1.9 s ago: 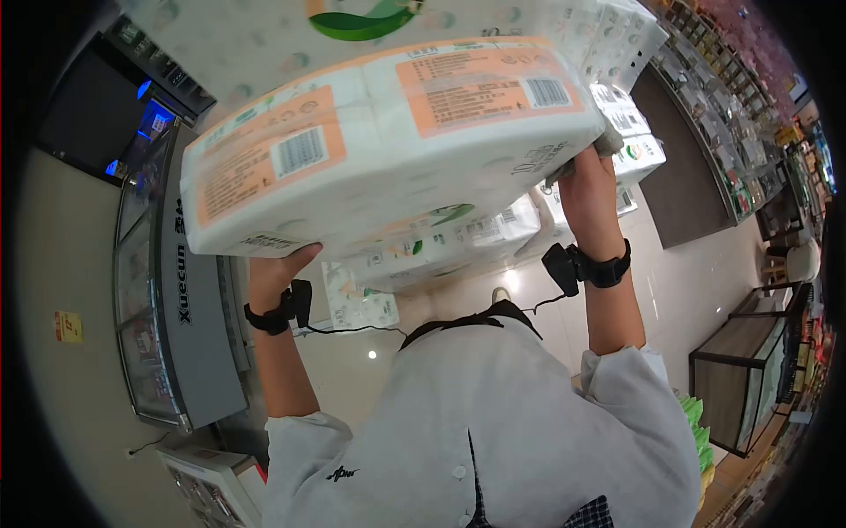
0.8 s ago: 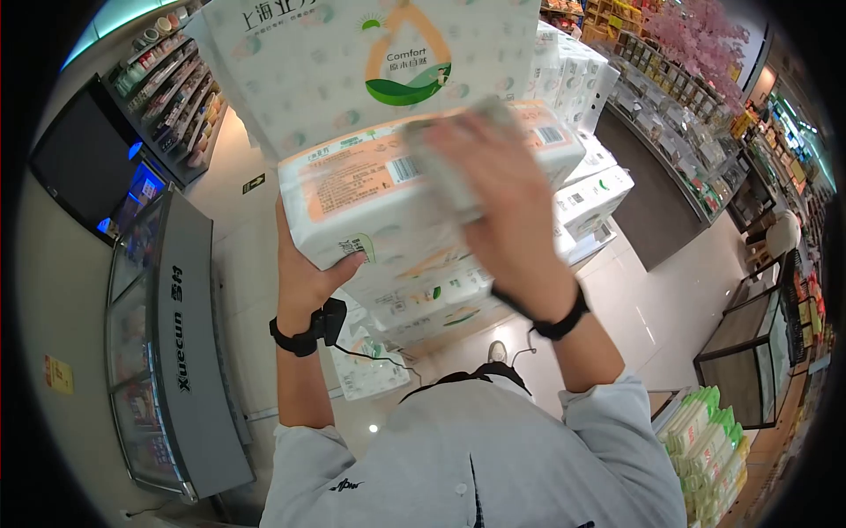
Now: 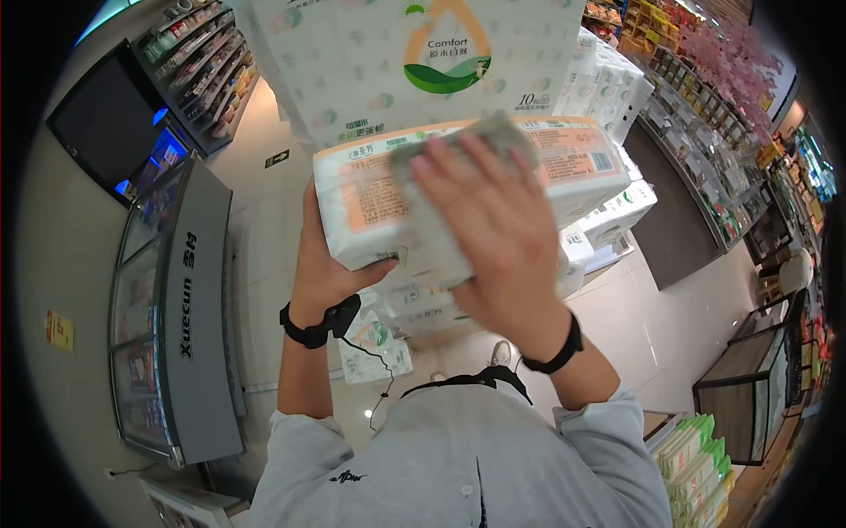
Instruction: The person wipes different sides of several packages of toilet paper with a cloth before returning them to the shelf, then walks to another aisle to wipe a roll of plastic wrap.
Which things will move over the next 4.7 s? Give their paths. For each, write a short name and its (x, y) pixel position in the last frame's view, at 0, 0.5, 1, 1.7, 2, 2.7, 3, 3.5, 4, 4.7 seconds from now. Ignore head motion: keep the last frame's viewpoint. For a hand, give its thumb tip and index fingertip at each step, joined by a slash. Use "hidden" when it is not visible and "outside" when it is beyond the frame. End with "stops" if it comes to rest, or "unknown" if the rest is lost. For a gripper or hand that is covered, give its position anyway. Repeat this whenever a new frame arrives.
white tissue multipack with orange stripe: (443, 195) (461, 207) (454, 191) (447, 207) (418, 227) (432, 221) (405, 231) (420, 223) (455, 272) (461, 291)
gray wiping cloth: (443, 191) (622, 163) (597, 169) (559, 180) (529, 190) (300, 230) (456, 174) hidden hidden (432, 256)
left hand: (390, 265)/(338, 175) (390, 281)/(331, 188) (398, 277)/(381, 239) (410, 285)/(409, 265) (336, 309)/(340, 282) (330, 267)/(297, 231) (334, 280)/(306, 241) (340, 294)/(329, 264) (367, 300)/(370, 285) (377, 309)/(390, 311)
right hand: (452, 230)/(426, 167) (618, 168)/(613, 139) (546, 207)/(536, 197) (558, 194)/(551, 161) (531, 212)/(524, 180) (307, 277)/(282, 218) (460, 198)/(451, 154) (546, 206)/(529, 199) (577, 219)/(559, 226) (428, 279)/(421, 238)

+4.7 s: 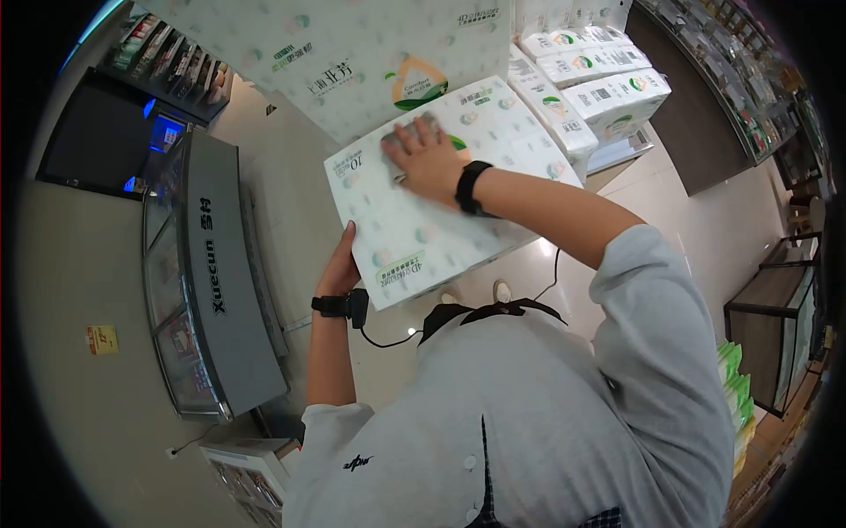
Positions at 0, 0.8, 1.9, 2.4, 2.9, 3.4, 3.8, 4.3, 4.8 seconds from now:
white tissue multipack with orange stripe: (443, 191) (403, 197) (460, 181) (457, 185) (461, 194) (451, 252) (481, 261) (462, 194) (455, 189)
gray wiping cloth: (402, 158) (452, 156) (403, 270) (452, 256) (513, 230) (570, 205) (612, 187) (554, 122) (552, 115)
left hand: (353, 222)/(373, 222) (342, 228)/(361, 213) (353, 224)/(374, 219) (352, 225)/(374, 219) (361, 235)/(372, 230) (325, 304)/(312, 254) (303, 289)/(310, 231) (359, 224)/(335, 198) (359, 257)/(368, 241)
right hand: (401, 183)/(388, 142) (457, 182)/(441, 148) (425, 309)/(388, 286) (469, 292)/(442, 259) (575, 169)/(555, 179) (612, 225)/(580, 217) (617, 211)/(579, 202) (544, 149)/(537, 129) (539, 136)/(535, 141)

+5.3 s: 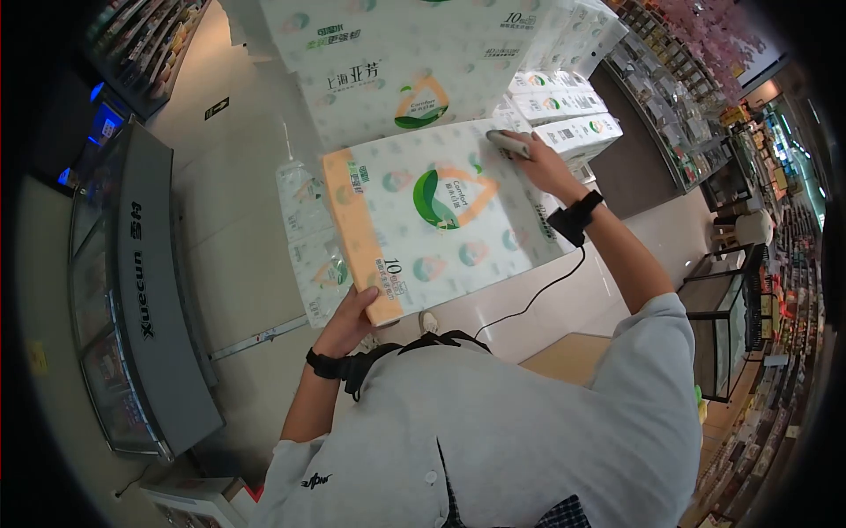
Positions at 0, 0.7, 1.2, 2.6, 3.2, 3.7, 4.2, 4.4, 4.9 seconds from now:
white tissue multipack with orange stripe: (443, 214) (403, 220) (455, 221) (461, 208) (458, 219) (460, 217) (460, 213) (459, 216) (460, 209)
gray wiping cloth: (508, 143) (490, 135) (532, 139) (375, 288) (511, 179) (549, 223) (559, 214) (578, 250) (532, 233)
left hand: (373, 286)/(385, 274) (374, 287)/(382, 271) (372, 280)/(383, 271) (336, 293)/(373, 275) (370, 289)/(379, 274) (365, 287)/(377, 273) stops
right hand: (511, 155)/(504, 135) (487, 155)/(484, 123) (526, 151)/(532, 158) (396, 303)/(362, 290) (520, 206)/(503, 167) (560, 243)/(546, 209) (557, 227)/(555, 200) (569, 267)/(572, 236) (534, 260)/(519, 224)

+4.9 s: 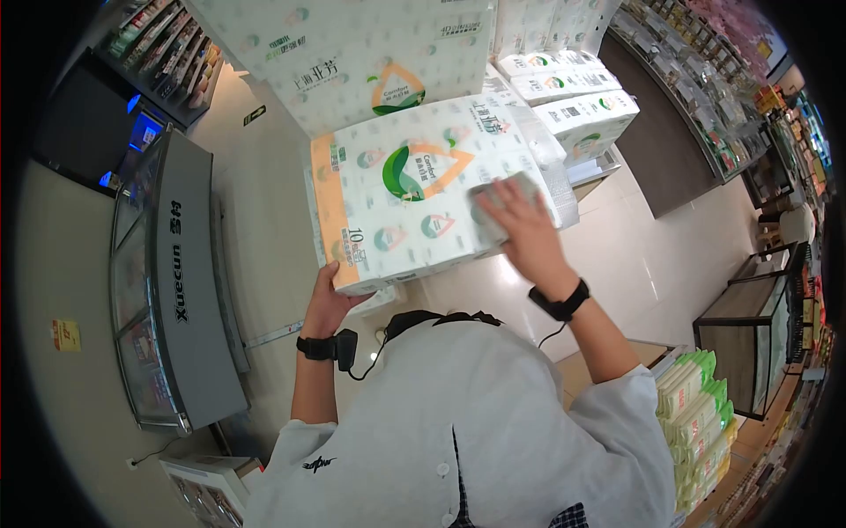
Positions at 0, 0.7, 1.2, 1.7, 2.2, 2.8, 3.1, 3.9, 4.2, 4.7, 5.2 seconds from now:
white tissue multipack with orange stripe: (430, 187) (432, 186) (398, 128) (389, 105) (394, 97) (394, 114) stops
gray wiping cloth: (502, 207) (558, 162) (603, 126) (552, 106) (517, 95) (481, 169) (358, 206) (418, 186) (443, 177) (500, 171) (506, 177)
white tissue multipack with orange stripe: hidden hidden (425, 194) (425, 194) (425, 194) (425, 194) (425, 194) (425, 194) (425, 194) (436, 193) (429, 218)
left hand: (333, 261)/(353, 251) (338, 222)/(348, 221) (312, 235)/(300, 215) (330, 179)/(318, 162) (334, 156)/(318, 140) (360, 230)/(330, 200) (360, 232)/(334, 201) (362, 237)/(343, 196) (364, 238)/(344, 196) (368, 239)/(345, 200) (379, 262)/(348, 222)
right hand: (510, 238)/(483, 197) (535, 184)/(523, 179) (552, 155)/(556, 99) (489, 122)/(494, 98) (487, 106)/(496, 90) (490, 190)/(476, 155) (371, 233)/(344, 207) (435, 209)/(411, 181) (445, 204)/(429, 172) (507, 194)/(490, 161) (515, 200)/(497, 164)

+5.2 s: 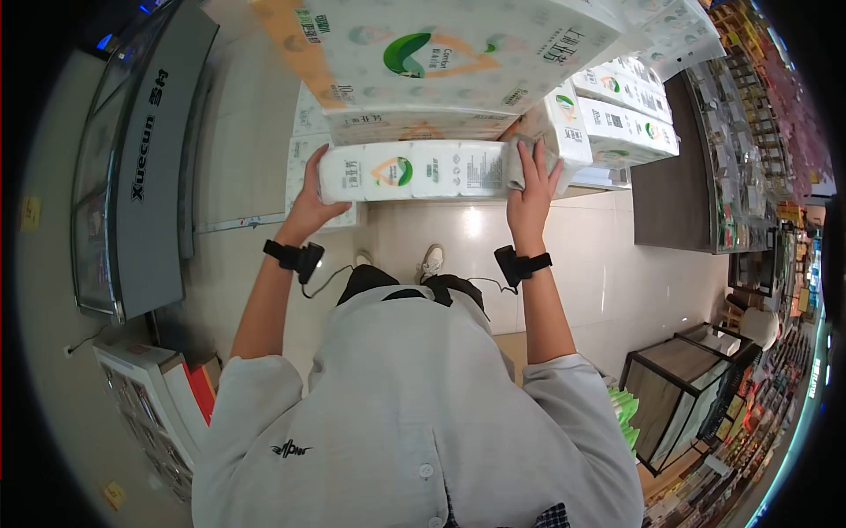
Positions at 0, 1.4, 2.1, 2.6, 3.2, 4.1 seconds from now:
gray wiping cloth: (524, 161) (534, 241) (495, 252) (491, 220) (482, 237) (344, 209)
white tissue multipack with orange stripe: (420, 172) (426, 227) (390, 249) (335, 259) (341, 261) (407, 215)
left hand: (347, 202)/(327, 146) (346, 236)/(357, 228) (318, 303)/(323, 288) (275, 335)/(275, 294) (267, 308)/(282, 277) (343, 257)/(345, 245)
right hand: (522, 189)/(520, 143) (526, 237)/(521, 246) (480, 264)/(481, 243) (486, 227)/(490, 203) (470, 253)/(481, 231) (349, 230)/(333, 208)

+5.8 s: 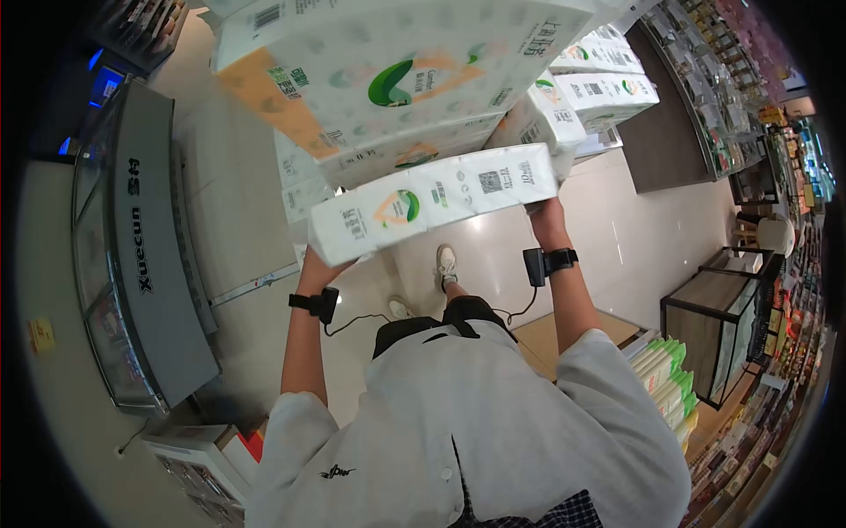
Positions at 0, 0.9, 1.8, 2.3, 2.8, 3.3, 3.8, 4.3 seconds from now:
gray wiping cloth: (535, 207) (361, 196) (536, 207) (544, 220) (489, 240) (500, 224) (531, 275) (666, 309)
white tissue multipack with orange stripe: (434, 201) (424, 193) (430, 199) (448, 242) (433, 253) (433, 265) (438, 282) (573, 278)
left hand: (356, 253)/(340, 215) (351, 239)/(329, 189) (357, 250)/(325, 195) (369, 270)/(380, 268) (373, 284)/(375, 272) (378, 300)/(367, 279) (387, 345)/(352, 291) (487, 355)/(461, 262)
right hand: (546, 180)/(531, 171) (379, 228)/(346, 204) (554, 189)/(537, 188) (537, 216)/(520, 218) (496, 252)/(484, 234) (498, 236)/(492, 231) (523, 276)/(509, 275) (660, 305)/(655, 287)

